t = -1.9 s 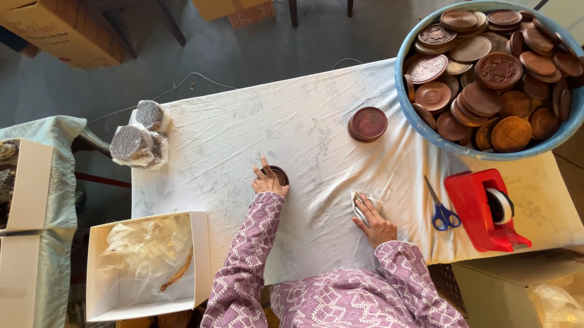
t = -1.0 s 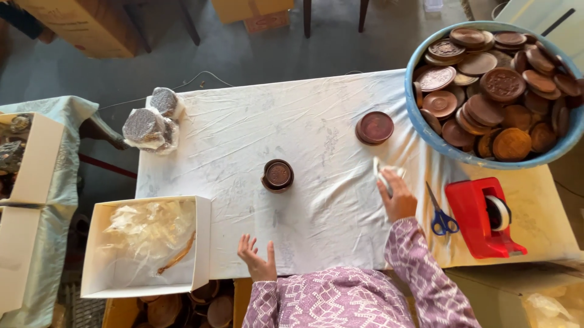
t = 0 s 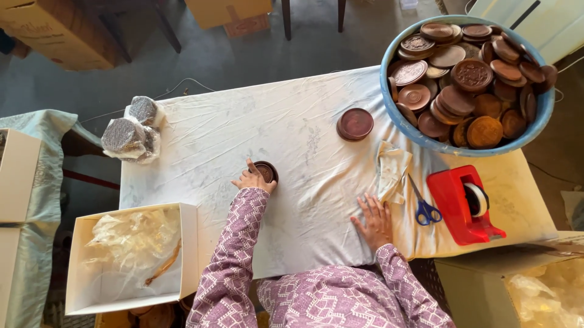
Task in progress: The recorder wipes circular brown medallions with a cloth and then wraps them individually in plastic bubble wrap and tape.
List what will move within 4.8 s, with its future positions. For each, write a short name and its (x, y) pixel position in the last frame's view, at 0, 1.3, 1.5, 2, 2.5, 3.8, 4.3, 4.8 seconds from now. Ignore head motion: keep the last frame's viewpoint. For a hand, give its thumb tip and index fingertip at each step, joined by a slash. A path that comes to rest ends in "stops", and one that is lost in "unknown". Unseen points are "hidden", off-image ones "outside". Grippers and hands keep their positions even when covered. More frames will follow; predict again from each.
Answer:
clear plastic sheet: hidden hidden hidden hidden hidden (503, 284) (468, 268) (553, 323)
left hand: (276, 183)/(245, 159) (277, 194)/(263, 152) (264, 203)/(280, 160) (270, 197)/(275, 159) (328, 222)/(318, 194) (405, 261)/(415, 251) (448, 272)/(458, 265) (472, 283)/(489, 260)
right hand: (351, 218)/(359, 197) (352, 217)/(359, 198) (351, 217)/(359, 198) (354, 216)/(360, 198) (355, 214)/(361, 197) (517, 301)/(527, 299) (465, 289)/(472, 267) (556, 324)/(576, 315)

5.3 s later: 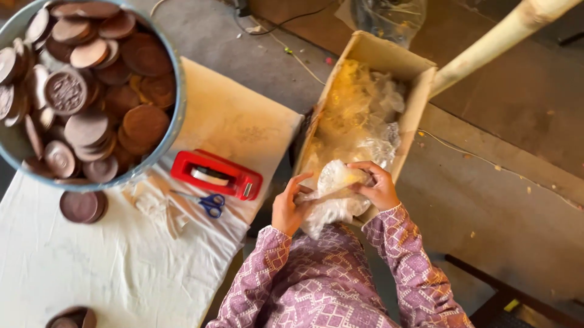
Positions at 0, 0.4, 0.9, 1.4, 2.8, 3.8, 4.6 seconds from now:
clear plastic sheet: (334, 193) (293, 230) (242, 270) outside outside (167, 325) (171, 305)
left hand: (314, 200)/(308, 174) (252, 227)/(266, 215) (220, 276)/(211, 276) outside outside (152, 321)/(155, 312) (164, 308)/(165, 301)
right hand: (348, 185)/(348, 165) (306, 199)/(292, 172) (259, 255)/(249, 239) (199, 300)/(191, 300) (158, 316)/(156, 310) (207, 239)/(198, 216) (370, 159)/(368, 153)

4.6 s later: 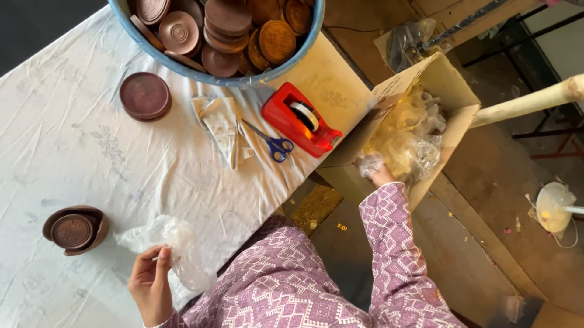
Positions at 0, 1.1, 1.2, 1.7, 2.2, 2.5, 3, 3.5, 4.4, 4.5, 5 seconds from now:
clear plastic sheet: (175, 248) (200, 249) (183, 249) (162, 270) (163, 259) (176, 262) (176, 265) (184, 268) (192, 253) (184, 254) (187, 260)
left hand: (165, 251)/(165, 246) (183, 241)/(184, 238) (178, 243)/(179, 239) (164, 251)/(168, 244) (144, 257)/(138, 252) (156, 257)/(139, 246) (136, 256)/(131, 248) (146, 250)/(147, 261) (172, 243)/(162, 239) (167, 243)/(155, 241) (148, 245)/(153, 245)
right hand: (362, 164)/(361, 159) (370, 156)/(378, 153) (371, 152)/(378, 149) (166, 259)/(146, 236) (168, 242)/(173, 233) (169, 231)/(174, 224) (170, 226)/(175, 217) (173, 255)/(167, 243) (175, 234)/(164, 224) (173, 242)/(160, 229) (178, 246)/(167, 230)

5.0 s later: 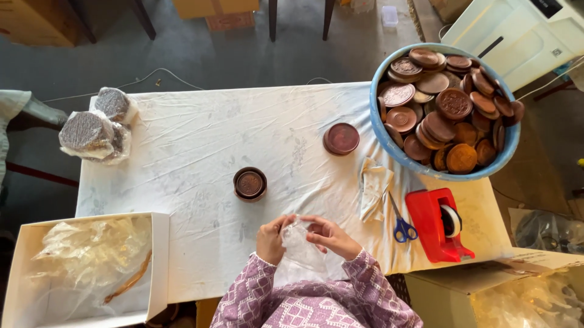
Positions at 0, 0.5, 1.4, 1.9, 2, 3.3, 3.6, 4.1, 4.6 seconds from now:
clear plastic sheet: (301, 250) (310, 245) (311, 238) (291, 241) (290, 241) (303, 236) (311, 236) (316, 232) (325, 234)
left hand: (289, 219)/(287, 222) (299, 224)/(301, 218) (280, 226)/(261, 208) (249, 210)/(253, 201) (268, 210)/(270, 201) (268, 207)/(273, 208) (277, 219)/(266, 210) (265, 223)/(254, 209) (294, 245)/(282, 218)
right hand: (309, 234)/(304, 220) (337, 215)/(331, 214) (352, 215)/(348, 208) (342, 219)/(358, 197) (319, 225)/(343, 192) (330, 204)/(332, 200) (347, 200)/(349, 199) (367, 191)/(368, 191) (368, 196)/(366, 195)

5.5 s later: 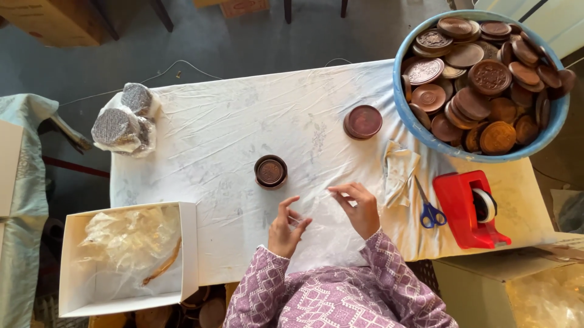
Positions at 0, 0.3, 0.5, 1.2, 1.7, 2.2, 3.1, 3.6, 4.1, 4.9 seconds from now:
clear plastic sheet: (324, 223) (326, 217) (316, 226) (296, 220) (309, 214) (334, 222) (325, 227) (275, 214) (290, 219) (315, 211)
left hand: (310, 221)/(295, 197) (295, 227)/(288, 211) (304, 217)/(288, 188) (237, 189)/(240, 189) (246, 192)/(249, 191) (300, 208)/(289, 196) (313, 201)/(315, 200) (322, 215)/(321, 196) (326, 218)/(316, 188) (285, 210)/(279, 206)
right hand: (335, 194)/(332, 186) (354, 174)/(355, 164) (323, 182)/(320, 175) (356, 193)/(353, 188) (372, 176)/(365, 171) (367, 175)/(362, 174) (354, 188)/(380, 166) (327, 212)/(332, 203) (328, 208)/(331, 189) (356, 196)/(360, 186)

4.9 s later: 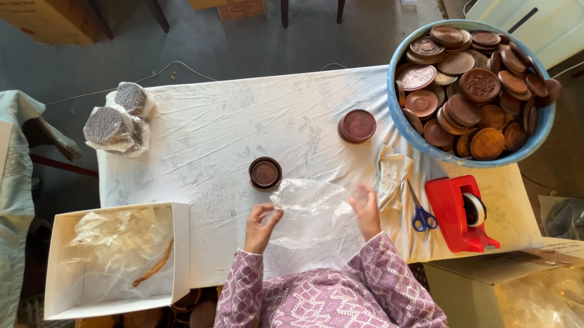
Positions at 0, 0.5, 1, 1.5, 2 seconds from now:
clear plastic sheet: (310, 214) (302, 216) (317, 228) (319, 223) (329, 191)
left hand: (281, 213)/(274, 209) (293, 220)/(286, 219) (304, 223)/(297, 216) (285, 195)/(280, 191) (283, 158)/(282, 147)
right hand: (351, 199)/(355, 189) (321, 207)/(320, 194) (333, 210)/(330, 204) (359, 178)/(357, 174) (382, 141)/(378, 140)

